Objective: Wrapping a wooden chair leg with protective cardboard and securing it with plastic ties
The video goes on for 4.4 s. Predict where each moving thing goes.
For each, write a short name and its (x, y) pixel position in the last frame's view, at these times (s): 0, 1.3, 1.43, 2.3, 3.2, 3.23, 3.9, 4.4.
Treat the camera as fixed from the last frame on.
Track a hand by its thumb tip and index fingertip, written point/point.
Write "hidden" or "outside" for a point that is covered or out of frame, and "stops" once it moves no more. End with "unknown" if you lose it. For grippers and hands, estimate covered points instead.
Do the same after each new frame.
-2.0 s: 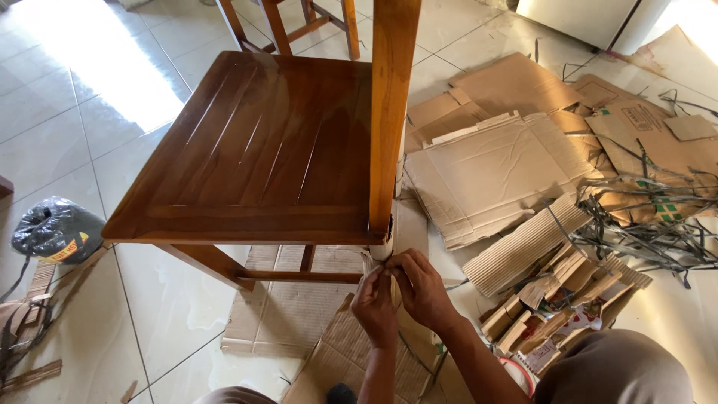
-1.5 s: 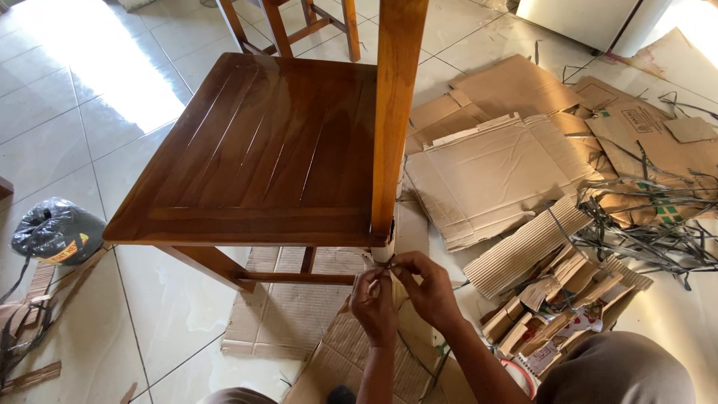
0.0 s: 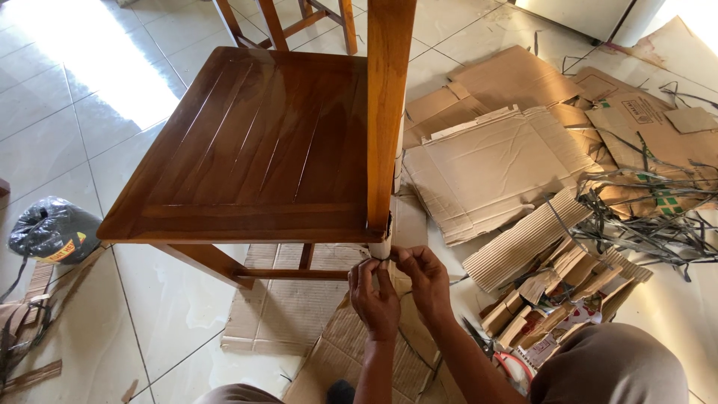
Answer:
long black plastic tie: hidden (421, 288) (411, 325) (376, 304) (420, 290) (419, 291) (397, 276) (421, 298)
left hand: (384, 266)/(381, 264) (405, 323)/(404, 336) (400, 313)/(406, 323) (277, 299)/(291, 285) (408, 292)/(413, 285) (407, 292)/(412, 284) (386, 294)/(367, 272) (375, 300)/(360, 279)
right hand: (404, 257)/(400, 262) (416, 352)/(411, 346) (409, 353)/(408, 355) (460, 282)/(459, 280) (416, 299)/(413, 286) (415, 297)/(412, 288) (412, 289)/(409, 281) (375, 283)/(384, 263)

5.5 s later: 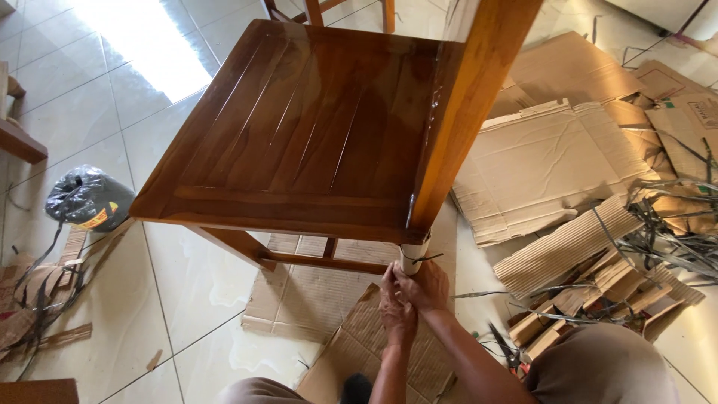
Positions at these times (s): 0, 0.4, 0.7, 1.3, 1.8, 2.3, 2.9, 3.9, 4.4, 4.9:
long black plastic tie: (460, 295) (486, 316) (501, 316) (398, 270) (425, 267) (410, 281) (413, 281) (420, 300) (414, 296) (408, 290)
left hand: (407, 293)/(395, 265) (425, 273)/(405, 264) (422, 273)/(404, 269) (426, 272)/(404, 264) (397, 263)/(389, 254) (388, 270)/(401, 266) (386, 280)/(398, 268) (403, 291)/(406, 285) (403, 291)/(411, 293) (405, 295)/(411, 296)
right hand: (397, 267)/(409, 264) (433, 281)/(423, 267) (451, 270)/(458, 257) (425, 259)/(405, 249) (426, 268)/(408, 244) (419, 272)/(413, 252) (425, 274)/(425, 259) (425, 313)/(423, 298) (416, 350)/(414, 349) (405, 288)/(409, 283)

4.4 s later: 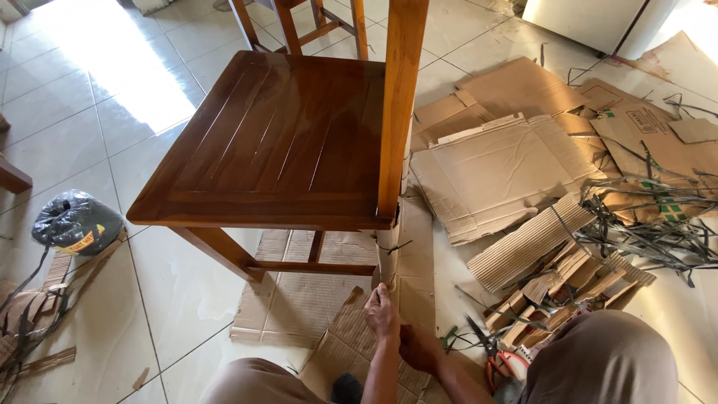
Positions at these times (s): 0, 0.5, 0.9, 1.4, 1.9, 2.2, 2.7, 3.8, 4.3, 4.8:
long black plastic tie: (392, 292) (385, 285) (384, 287) (395, 294) (412, 334) (409, 315) (397, 315) stops
right hand: (396, 342)/(394, 343) (381, 282)/(385, 278) (383, 282)/(387, 285) (418, 328)/(416, 329) (460, 403)/outside (420, 311)/(421, 298) (416, 347)/(413, 346) (403, 310)/(404, 285) (399, 305)/(393, 300) (410, 336)/(404, 336)

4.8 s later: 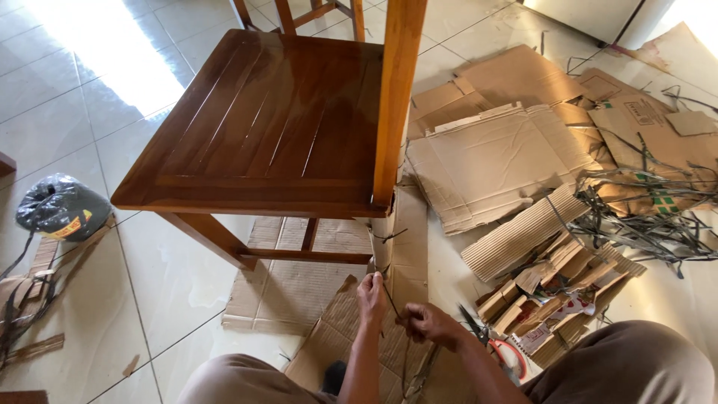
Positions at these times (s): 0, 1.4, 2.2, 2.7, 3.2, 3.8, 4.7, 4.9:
long black plastic tie: (390, 300) (403, 315) (388, 296) (387, 292) (388, 292) (387, 278) stops
right hand: (405, 326)/(399, 326) (441, 360)/(423, 364) (388, 278)/(393, 277) (387, 281)/(378, 289) (388, 285)/(381, 294) (394, 277)/(394, 276) (385, 279)/(382, 272) (388, 277)/(382, 265)

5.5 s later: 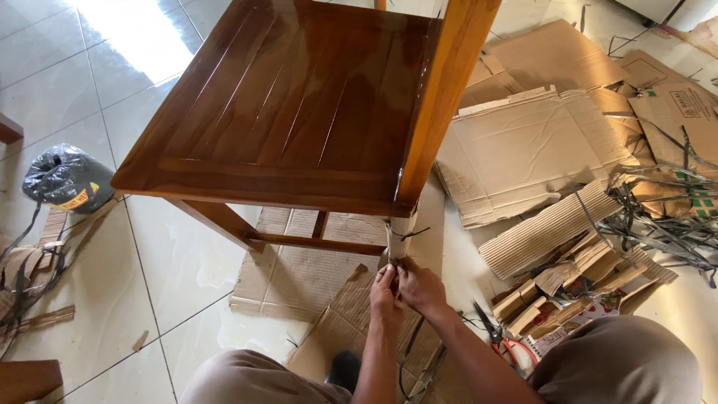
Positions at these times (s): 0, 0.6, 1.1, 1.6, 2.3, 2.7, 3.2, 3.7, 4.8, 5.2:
left hand: (388, 265)/(391, 267) (389, 266)/(396, 268) (395, 269)/(394, 267) (380, 265)/(378, 269) (371, 248)/(374, 249) (376, 242)/(374, 248) (364, 258)/(367, 260) (376, 267)/(378, 271) (385, 272)/(390, 274) (384, 264)/(387, 263)
right hand: (399, 268)/(400, 274) (396, 273)/(396, 278) (395, 271)/(397, 283) (401, 275)/(395, 268) (414, 282)/(406, 274) (412, 287)/(406, 281) (422, 291)/(411, 273) (416, 294)/(407, 281) (394, 272)/(391, 264) (395, 272)/(391, 261)

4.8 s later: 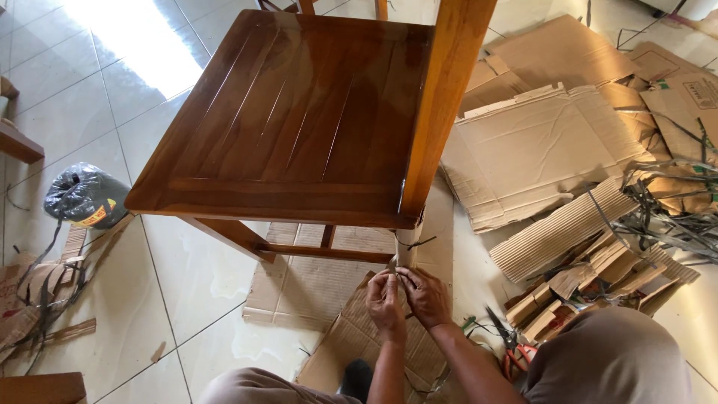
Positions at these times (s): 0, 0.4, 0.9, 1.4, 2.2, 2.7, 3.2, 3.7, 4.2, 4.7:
left hand: (391, 278)/(397, 280) (391, 270)/(394, 269) (391, 270)/(394, 269) (394, 270)/(397, 270) (391, 274)/(394, 267) (396, 272)/(397, 269) (395, 272)/(398, 270) (394, 274)/(396, 272) (387, 271)/(391, 269) (386, 269)/(389, 268)
right hand: (401, 278)/(398, 270) (402, 278)/(398, 267) (402, 273)/(401, 270) (404, 274)/(401, 270) (403, 274)/(400, 269) (403, 274)/(398, 271) (405, 276)/(408, 275) (410, 279)/(409, 279) (407, 281)/(410, 281) (411, 285)/(413, 285)

